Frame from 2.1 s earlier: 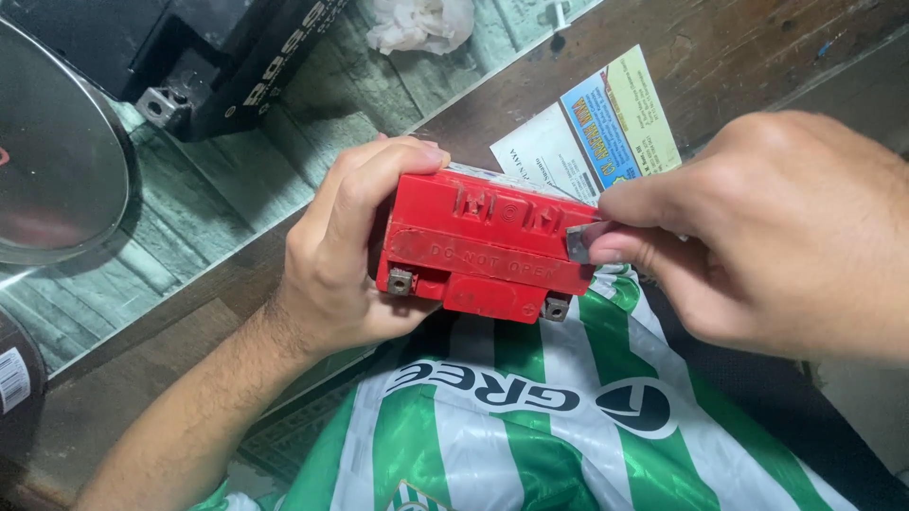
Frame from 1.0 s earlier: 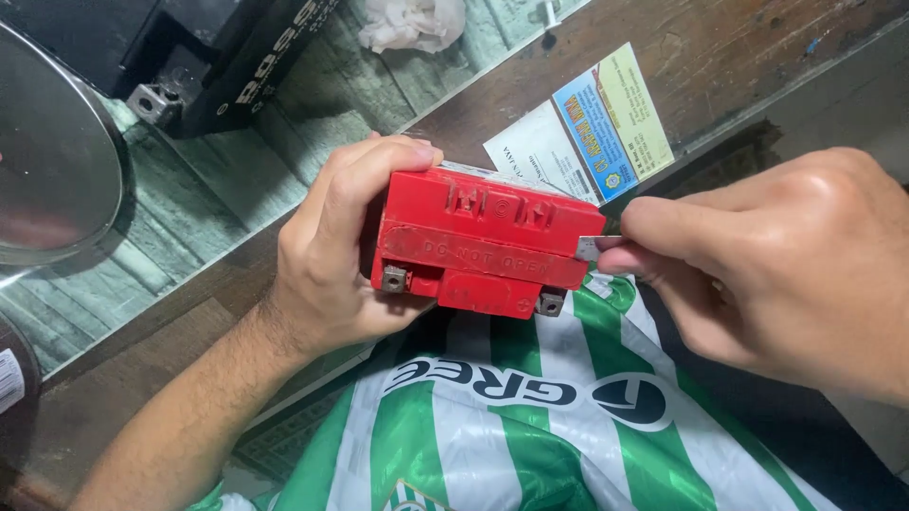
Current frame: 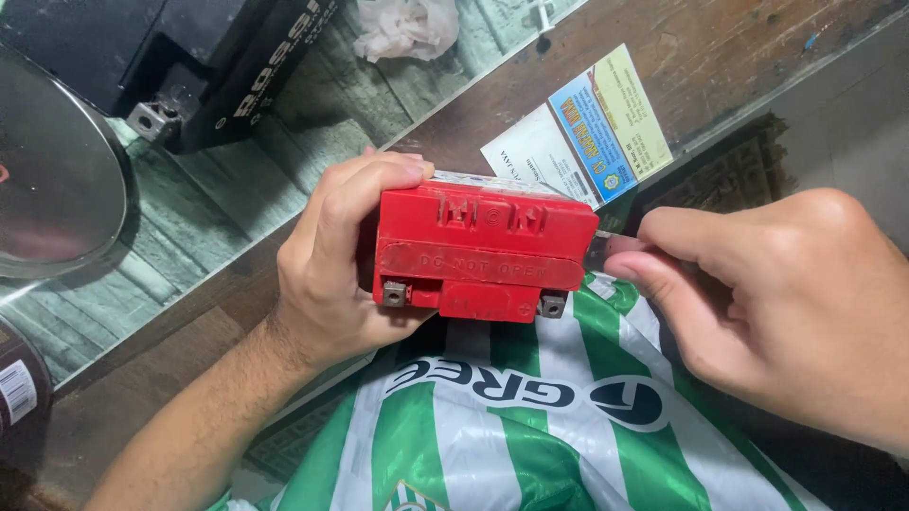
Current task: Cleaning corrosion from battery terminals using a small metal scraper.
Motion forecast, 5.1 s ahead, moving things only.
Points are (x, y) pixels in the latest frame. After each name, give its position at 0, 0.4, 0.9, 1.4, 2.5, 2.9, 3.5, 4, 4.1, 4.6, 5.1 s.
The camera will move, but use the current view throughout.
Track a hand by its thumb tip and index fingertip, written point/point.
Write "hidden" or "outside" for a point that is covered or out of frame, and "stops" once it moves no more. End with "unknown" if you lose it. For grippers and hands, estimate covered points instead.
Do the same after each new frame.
long flat metal scraper: (608, 248) (611, 233) (605, 213) (601, 210) (606, 210) (601, 207) (600, 215) (613, 211) (614, 213) (609, 216) (624, 223)
left hand: (458, 272)/(408, 175) (478, 287)/(390, 201) (461, 287)/(382, 227) (459, 299)/(377, 230) (465, 291)/(380, 230) (468, 302)/(385, 229) (465, 303)/(382, 230) (471, 315)/(380, 231) (477, 320)/(383, 231) (478, 324)/(387, 235) (472, 310)/(387, 241)
right hand: (615, 263)/(699, 304) (623, 245)/(662, 281) (614, 220)/(663, 266) (615, 212)/(656, 245) (616, 216)/(670, 265) (612, 208)/(680, 236) (616, 223)/(702, 280) (612, 230)/(655, 272) (621, 229)/(676, 275) (611, 226)/(642, 280) (620, 243)/(644, 286)

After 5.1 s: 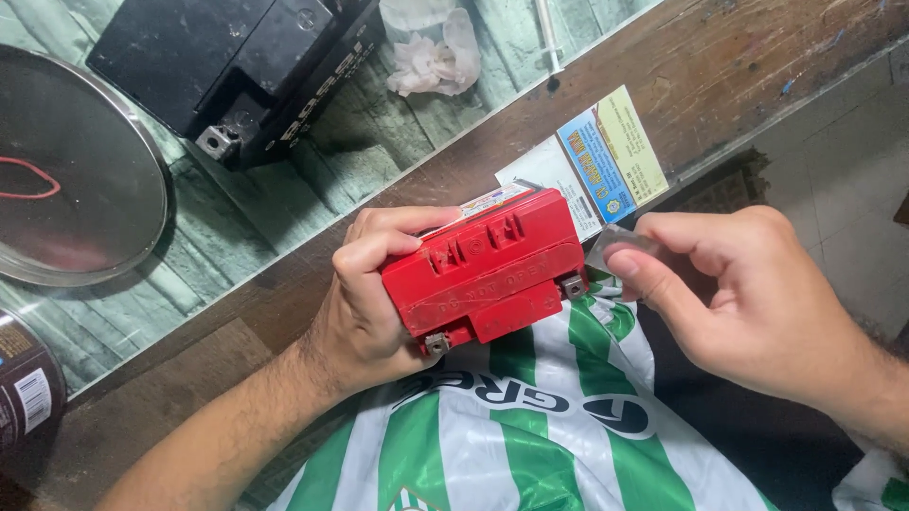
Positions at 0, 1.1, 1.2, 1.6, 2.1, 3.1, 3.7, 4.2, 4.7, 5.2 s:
red battery: (483, 267) (484, 266) (485, 268) (480, 265) (474, 271) (484, 257) (500, 274) (506, 271) (500, 259) (493, 259)
long flat metal scraper: (618, 244) (613, 252) (613, 251) (606, 241) (603, 247) (611, 221) (615, 218) (604, 226) (562, 219) (561, 223)
left hand: (484, 320)/(412, 254) (485, 319)/(415, 254) (479, 315)/(414, 255) (475, 311)/(413, 248) (482, 335)/(409, 251) (490, 313)/(410, 256) (497, 337)/(440, 237) (525, 347)/(470, 185) (534, 334)/(434, 200) (528, 332)/(431, 196)
right hand: (615, 261)/(637, 301) (601, 263)/(630, 314) (607, 258)/(657, 295) (593, 259)/(648, 269) (593, 264)/(666, 278) (594, 231)/(666, 275) (581, 226)/(628, 222) (566, 231)/(628, 254) (557, 226)/(612, 255) (537, 229)/(596, 268)

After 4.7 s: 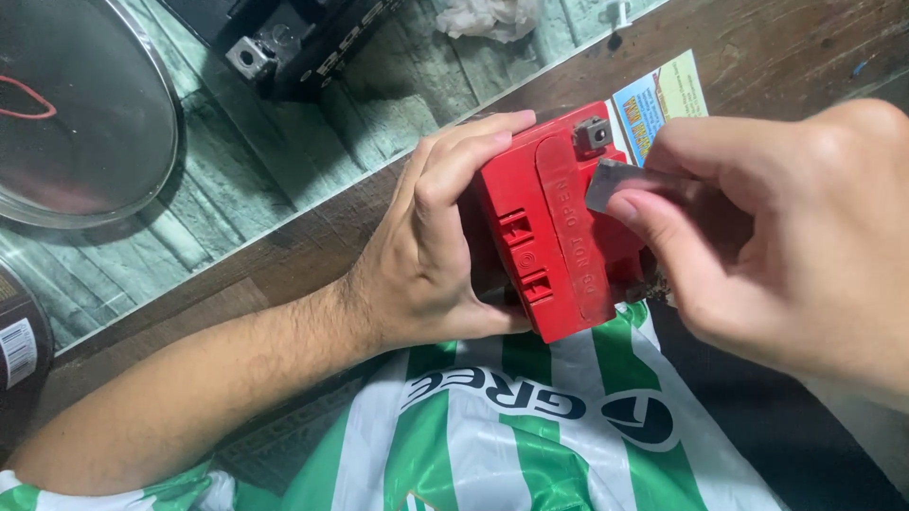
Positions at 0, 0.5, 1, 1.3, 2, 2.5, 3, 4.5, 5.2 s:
red battery: (560, 224) (553, 224) (554, 224) (551, 224) (551, 226) (555, 227) (548, 228) (560, 237) (587, 247)
long flat metal scraper: (632, 185) (631, 188) (631, 186) (628, 188) (611, 181) (601, 172) (594, 170) (672, 99) outside
left hand: (582, 312)/(499, 148) (577, 310)/(496, 142) (582, 304)/(504, 139) (578, 301)/(501, 138) (577, 309)/(500, 140) (577, 319)/(507, 138) (575, 315)/(497, 138) (581, 393)/(531, 119) (588, 103)/(545, 121)
right hand: (625, 192)/(687, 228) (604, 194)/(665, 242) (616, 190)/(666, 245) (599, 189)/(649, 253) (619, 188)/(672, 207) (605, 172)/(653, 182) (601, 171)/(644, 182) (645, 141)/(690, 116) (600, 78)/(636, 71)

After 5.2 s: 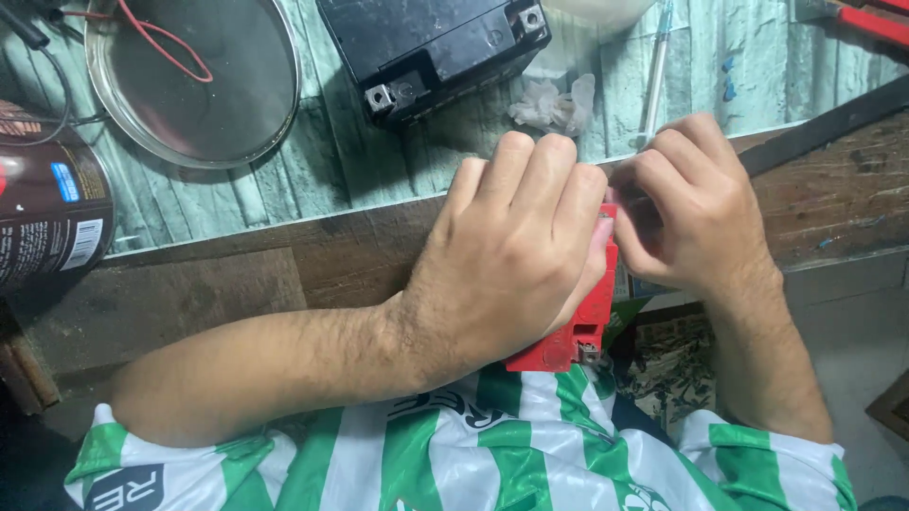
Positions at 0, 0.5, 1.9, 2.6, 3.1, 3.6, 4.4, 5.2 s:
red battery: (571, 305) (571, 306) (570, 321) (559, 319) (554, 310) (544, 304) (547, 302) (551, 286)
left hand: (600, 207)/(567, 209) (570, 199)/(575, 211) (628, 187)/(587, 224) (615, 218)/(559, 222) (603, 249)/(516, 238) (581, 219)/(517, 235) (599, 243)/(514, 230) (587, 248)/(504, 232)
right hand: (617, 190)/(644, 194) (578, 280)/(609, 229) (546, 310)/(593, 273) (537, 312)/(573, 255) (525, 338)/(542, 256) (512, 303)/(550, 256) (515, 306)/(545, 257) (521, 303)/(542, 246)

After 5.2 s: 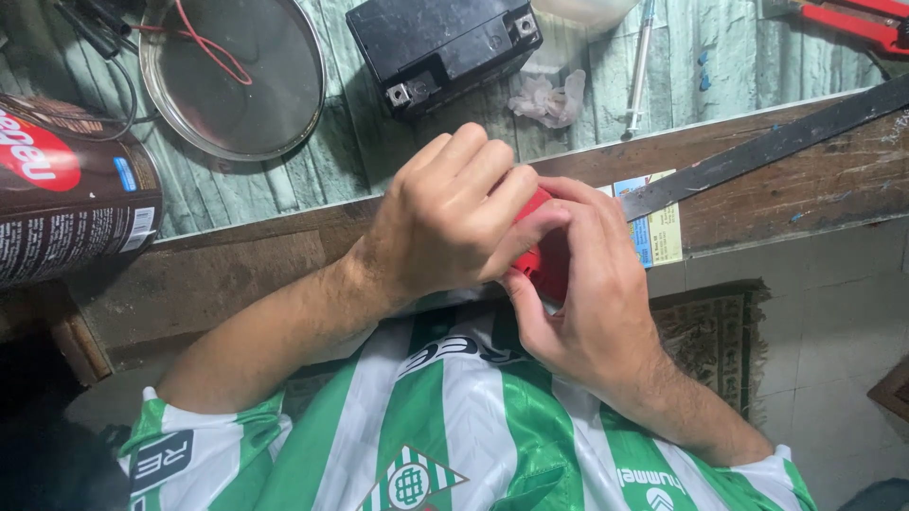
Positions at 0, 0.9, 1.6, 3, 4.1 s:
left hand: (569, 214)/(503, 207) (560, 194)/(486, 205) (544, 173)/(490, 203) (556, 189)/(494, 204) (548, 172)/(496, 210)
right hand: (519, 267)/(535, 218) (499, 259)/(528, 217) (502, 255)/(532, 222) (498, 266)/(524, 211) (507, 262)/(530, 227)

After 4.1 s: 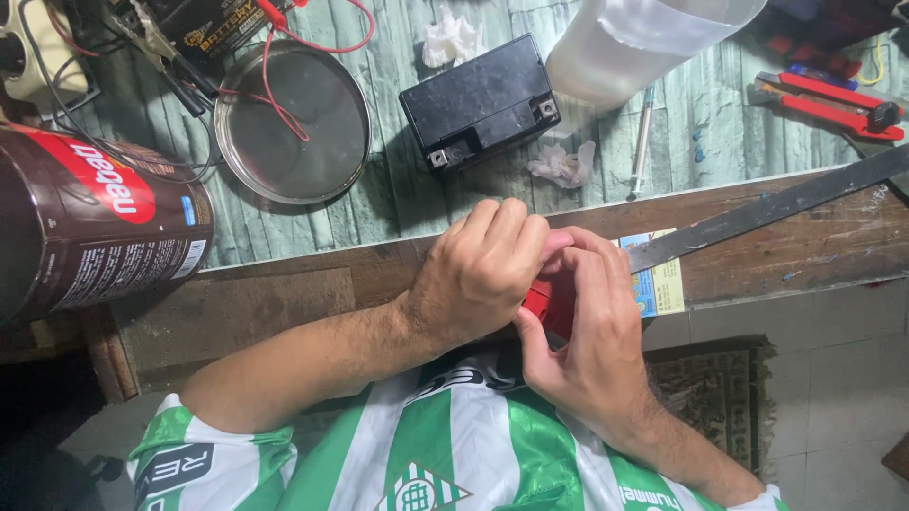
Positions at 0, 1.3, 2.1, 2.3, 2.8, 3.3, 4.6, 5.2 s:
red battery: (548, 292) (548, 300) (549, 301) (548, 299) (546, 300) (504, 282) (489, 270) (489, 270)
left hand: (564, 228)/(517, 258) (576, 249)/(513, 263) (569, 243)/(513, 264) (575, 248)/(512, 264) (550, 233)/(504, 261) (498, 307)/(499, 254) (487, 328)/(505, 207) (490, 302)/(503, 225)
right hand: (525, 303)/(546, 274) (523, 309)/(547, 269) (525, 308)/(540, 261) (526, 312)/(540, 264) (518, 311)/(544, 276) (490, 311)/(511, 265) (477, 268)/(514, 243) (500, 283)/(515, 248)

